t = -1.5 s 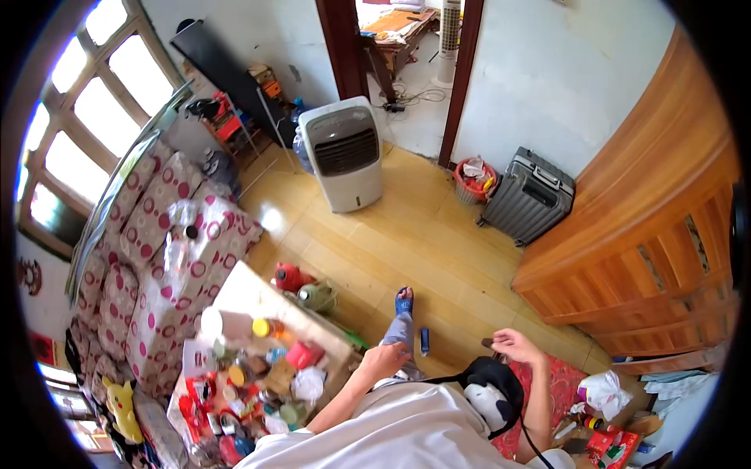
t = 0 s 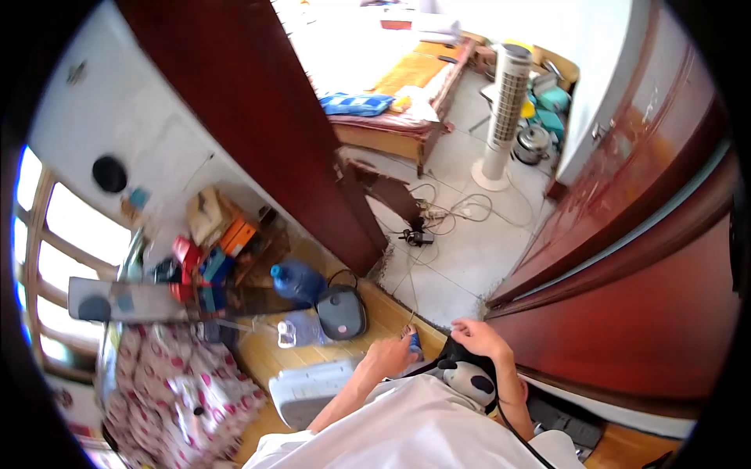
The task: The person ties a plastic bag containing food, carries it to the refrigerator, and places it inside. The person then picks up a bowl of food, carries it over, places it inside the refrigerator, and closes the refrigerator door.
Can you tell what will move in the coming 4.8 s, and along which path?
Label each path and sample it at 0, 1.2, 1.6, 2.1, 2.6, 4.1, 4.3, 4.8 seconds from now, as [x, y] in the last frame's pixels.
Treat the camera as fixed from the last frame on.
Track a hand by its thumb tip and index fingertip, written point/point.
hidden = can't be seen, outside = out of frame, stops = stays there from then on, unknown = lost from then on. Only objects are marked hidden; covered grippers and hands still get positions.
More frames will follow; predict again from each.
left hand: [417, 353]/[408, 340] [460, 106]/[453, 109] [454, 66]/[450, 67] [447, 47]/[443, 50] [466, 36]/[462, 38] [528, 52]/[529, 53] [534, 65]/[536, 66] [531, 71]/[532, 72]
right hand: [455, 331]/[455, 323] [502, 101]/[500, 102] [479, 63]/[479, 65] [461, 40]/[461, 42] [477, 29]/[477, 31] [538, 67]/[537, 68] [539, 77]/[539, 79] [543, 84]/[544, 88]

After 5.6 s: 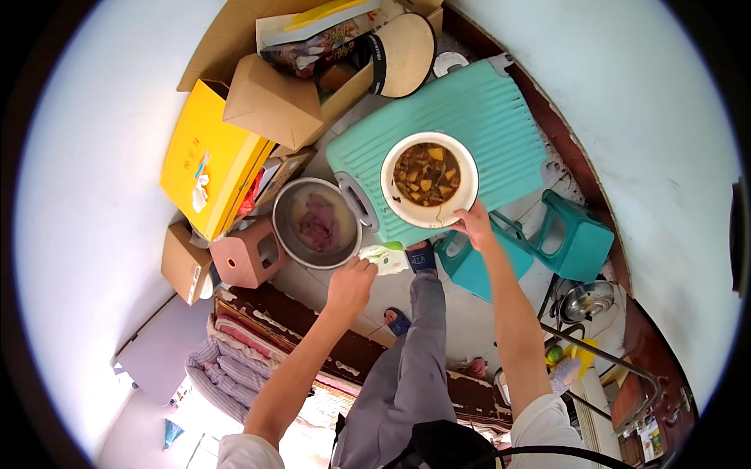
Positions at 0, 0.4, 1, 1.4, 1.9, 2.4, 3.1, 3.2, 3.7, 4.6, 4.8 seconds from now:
white bowl of stew: [429, 179] [473, 274] outside outside outside outside outside outside outside [625, 450] [631, 445]
small white and green plastic packet: [384, 258] [363, 293] [426, 433] outside outside outside outside outside [605, 461] [640, 430] [644, 426]
left hand: [368, 275]/[371, 273] [348, 357]/[347, 357] outside outside outside outside outside outside outside [642, 446]/[643, 445] [647, 441]/[648, 440]
right hand: [456, 210]/[458, 193] [497, 320]/[510, 287] outside outside outside outside outside outside outside [619, 458]/[618, 456] [626, 452]/[625, 450]

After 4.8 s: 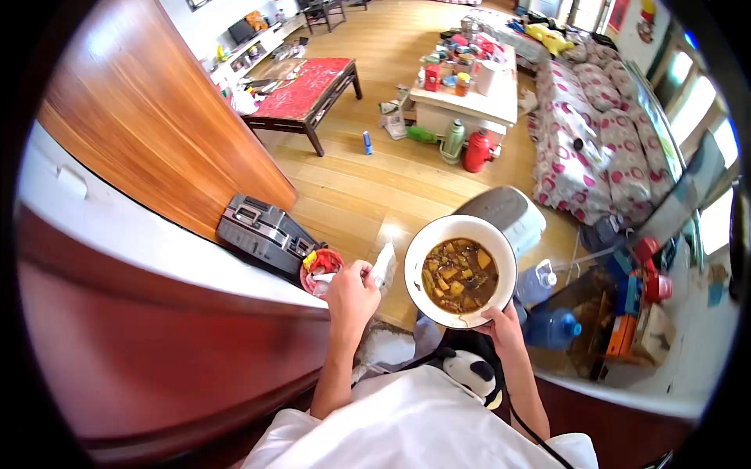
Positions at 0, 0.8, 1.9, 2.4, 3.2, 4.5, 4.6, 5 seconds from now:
white bowl of stew: [460, 271] [391, 75] [360, 13] [377, 5] outside outside outside outside
small white and green plastic packet: [384, 267] [326, 77] [316, 25] [331, 49] hidden hidden hidden hidden
left hand: [370, 272]/[367, 268] [321, 77]/[319, 79] [313, 25]/[312, 26] [328, 49]/[326, 51] [365, 17]/[367, 20] outside outside outside
right hand: [485, 311]/[489, 290] [407, 82]/[409, 80] [365, 13]/[367, 14] [381, 3]/[383, 5] outside outside outside outside

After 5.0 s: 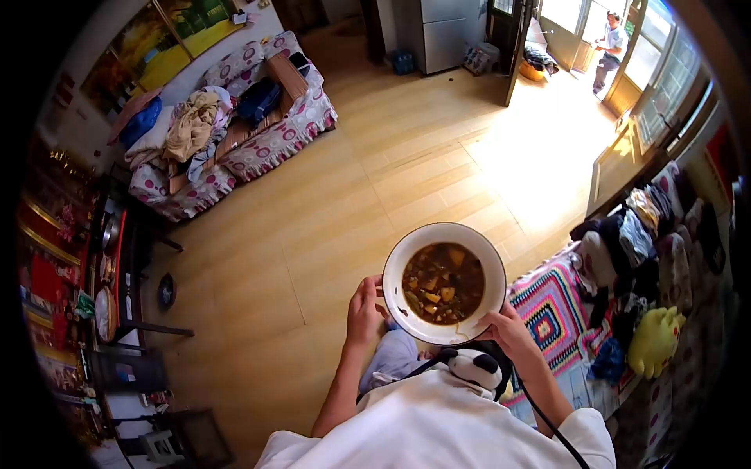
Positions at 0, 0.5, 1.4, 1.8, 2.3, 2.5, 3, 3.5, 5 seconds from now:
white bowl of stew: [444, 283] [416, 103] [408, 16] [423, 6] [440, 0] outside outside outside outside
left hand: [368, 277]/[388, 276] [371, 94]/[381, 102] [385, 13]/[389, 18] [406, 2]/[410, 6] outside outside outside outside outside
right hand: [482, 314]/[479, 296] [445, 123]/[445, 120] [424, 21]/[424, 23] [438, 10]/[438, 12] outside/[449, 1] outside outside outside outside

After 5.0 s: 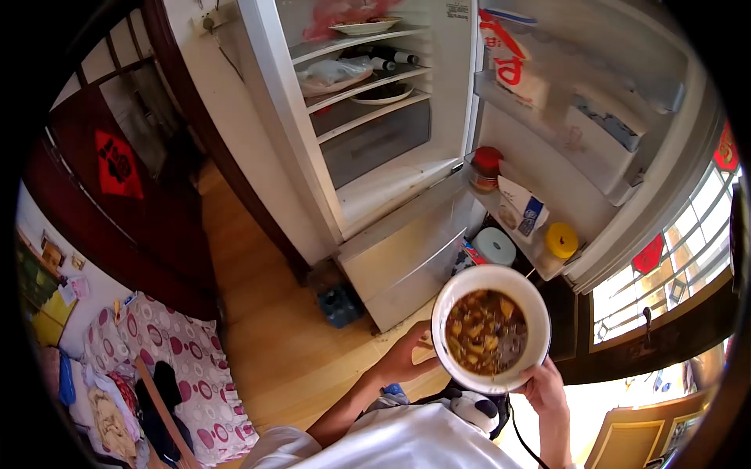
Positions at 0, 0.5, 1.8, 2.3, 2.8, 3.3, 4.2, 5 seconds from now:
white bowl of stew: [490, 328] [437, 160] [333, 29] [322, 27] stops
left hand: [441, 357]/[442, 319] [404, 255]/[369, 184] [336, 40]/[294, 39] [334, 39]/[299, 32] [339, 43]/[303, 33] [344, 48]/[309, 33] [348, 62]/[306, 49] [464, 100]/[458, 96]
right hand: [525, 368]/[522, 346] [498, 191]/[483, 189] [359, 13]/[355, 25] [335, 17]/[331, 24] [336, 15]/[337, 24] [341, 11]/[345, 17] [358, 23]/[364, 31] [660, 244]/[664, 232]

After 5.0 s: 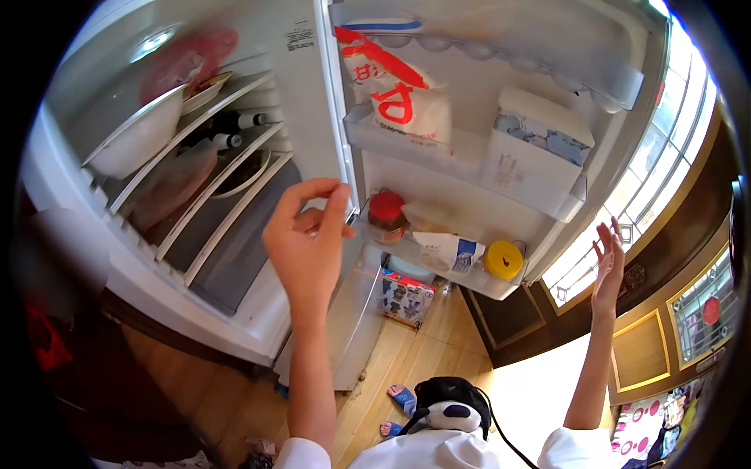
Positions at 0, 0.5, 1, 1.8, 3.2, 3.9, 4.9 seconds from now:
silver refrigerator door: [481, 152] [469, 137] [422, 164] [179, 250] [189, 200] [303, 200] [186, 191]
left hand: [346, 188]/[334, 182] [269, 168]/[319, 180] [206, 284]/[273, 291] [198, 411]/[168, 384] [197, 369]/[178, 363] [328, 428]/[291, 421] [195, 376]/[175, 364]
right hand: [618, 237]/[612, 213] [599, 224]/[594, 217] [572, 311]/[582, 296] [229, 376]/[233, 346] [202, 372]/[215, 336] [336, 422]/[344, 383] [204, 379]/[213, 343]

